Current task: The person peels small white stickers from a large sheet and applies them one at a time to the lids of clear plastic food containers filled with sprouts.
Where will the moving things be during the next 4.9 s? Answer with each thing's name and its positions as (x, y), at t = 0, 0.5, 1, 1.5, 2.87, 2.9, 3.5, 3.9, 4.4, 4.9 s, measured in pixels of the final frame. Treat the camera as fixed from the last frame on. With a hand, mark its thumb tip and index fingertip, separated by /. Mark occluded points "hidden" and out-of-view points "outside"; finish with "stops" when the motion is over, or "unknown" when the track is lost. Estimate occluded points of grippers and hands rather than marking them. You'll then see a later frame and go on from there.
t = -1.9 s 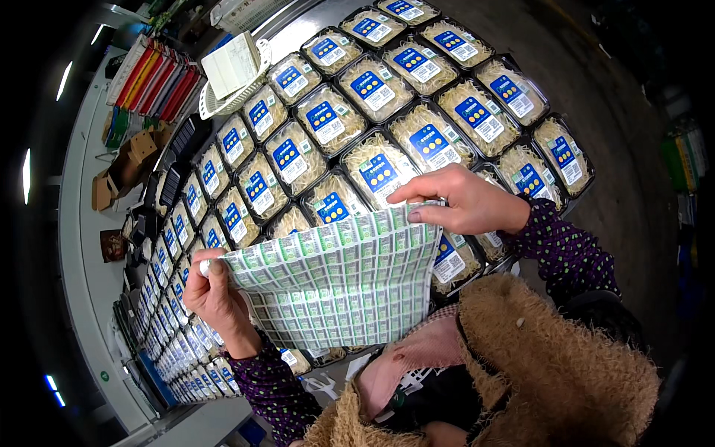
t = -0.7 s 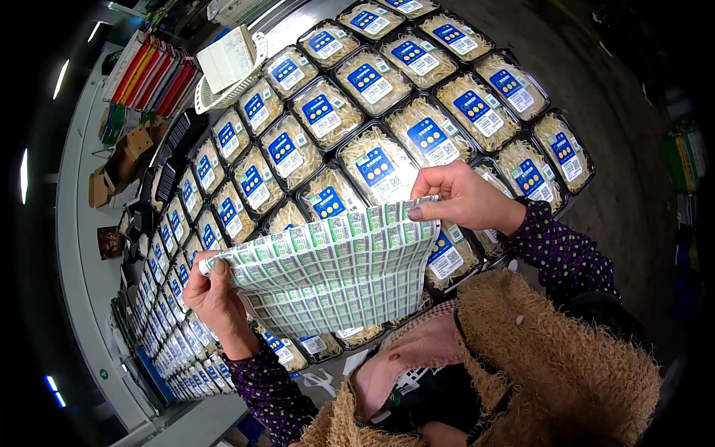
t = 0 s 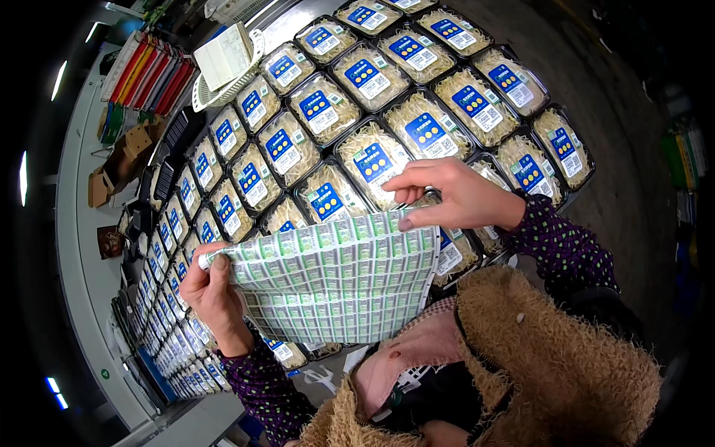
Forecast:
sheet of green and white stickers: (333, 279) (334, 284) (349, 270) (352, 267) (334, 282) (335, 281) (346, 268) (354, 248) (354, 228) (309, 208)
left hand: (217, 256)/(223, 248) (233, 247)/(235, 241) (260, 236)/(263, 245) (260, 234)/(259, 252) (243, 267)/(248, 273) (244, 267)/(249, 273) (254, 241)/(257, 248) (266, 226)/(266, 234) (276, 209)/(276, 215) (243, 208)/(241, 202)
right hand: (403, 221)/(400, 206) (394, 219)/(396, 217) (409, 223)/(409, 221) (407, 208)/(406, 206) (460, 95)/(460, 88) (463, 94)/(463, 86) (491, 75)/(485, 58) (449, 29)/(444, 18) (432, 24)/(427, 13) (356, 168)/(332, 142)

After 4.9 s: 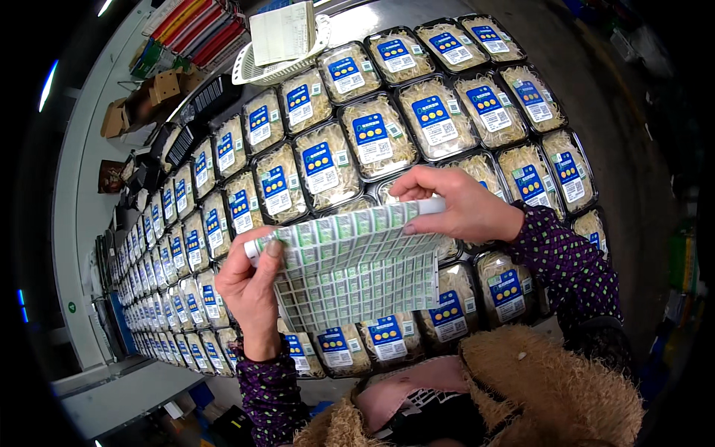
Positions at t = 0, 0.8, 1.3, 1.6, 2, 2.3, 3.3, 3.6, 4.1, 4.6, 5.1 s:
sheet of green and white stickers: (352, 266) (349, 312) (337, 329) (337, 326) (343, 327) (350, 315) (321, 297) (318, 302) (313, 306) (301, 308) (291, 316)
left hand: (278, 244)/(275, 233) (240, 296)/(238, 291) (277, 307)/(270, 297) (275, 297)/(265, 288) (271, 286)/(265, 279) (271, 270)/(269, 268) (240, 286)/(241, 284) (240, 290)/(240, 287) (238, 300)/(239, 297) (232, 306)/(232, 304) (232, 314)/(233, 310)
right hand: (411, 235)/(394, 197) (404, 253)/(401, 239) (369, 281)/(353, 260) (365, 269)/(365, 252) (361, 263)/(360, 246) (368, 249)/(369, 245) (462, 93)/(477, 92) (419, 103)/(425, 94) (381, 111)/(390, 96) (368, 116)/(374, 97) (321, 142)/(319, 124)

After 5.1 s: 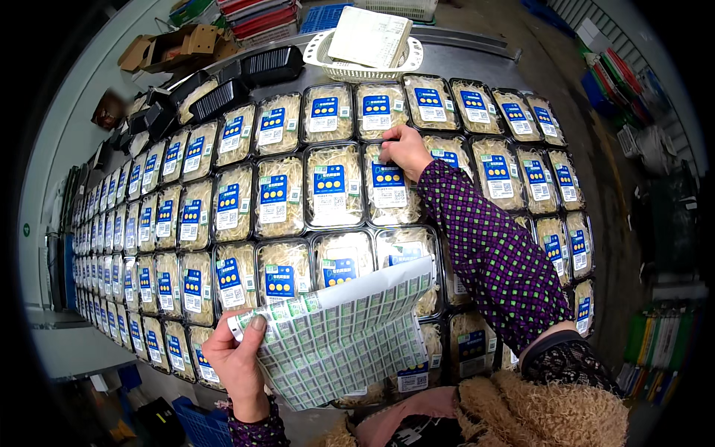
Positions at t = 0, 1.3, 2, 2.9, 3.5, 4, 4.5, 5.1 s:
sheet of green and white stickers: (341, 335) (376, 313) (390, 306) (422, 293) (420, 290) (425, 288) (419, 286) (410, 287)
left hand: (257, 320)/(256, 315) (325, 281)/(319, 274) (327, 261)/(321, 261) (343, 210)/(344, 240) (332, 237)/(336, 260) (336, 236)/(340, 258) (331, 240)/(335, 266) (321, 248)/(328, 263)
right hand: (381, 156)/(383, 138) (363, 264)/(355, 249) (363, 250)/(371, 237) (481, 170)/(479, 167) (532, 105)/(535, 110) (505, 99)/(510, 98) (501, 105)/(504, 101) (459, 92)/(464, 83)

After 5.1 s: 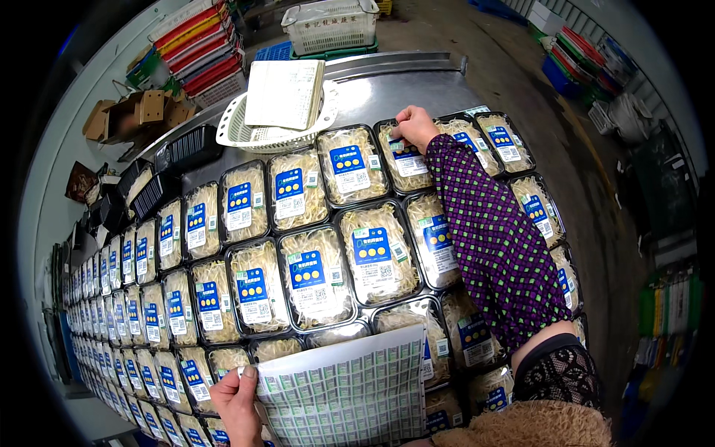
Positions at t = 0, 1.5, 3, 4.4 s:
sheet of green and white stickers: (344, 391) (291, 416) (245, 417) (266, 406)
left hand: (247, 366)/(259, 378) (250, 382)/(242, 373) (217, 377)/(210, 369) (233, 377)/(230, 369)
right hand: (393, 133)/(397, 122) (252, 374)/(241, 362) (215, 379)/(215, 366) (304, 158)/(314, 159)

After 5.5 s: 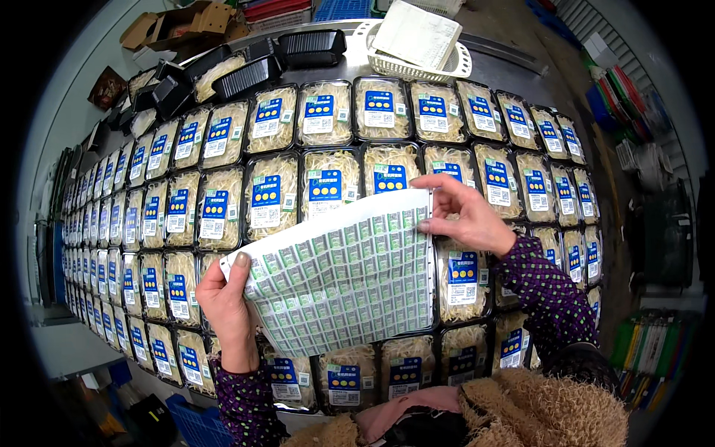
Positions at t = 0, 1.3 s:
sheet of green and white stickers: (341, 277) (324, 304)
left hand: (239, 256)/(244, 255) (220, 266)/(224, 262)
right hand: (423, 221)/(416, 185) (393, 195)/(393, 192)

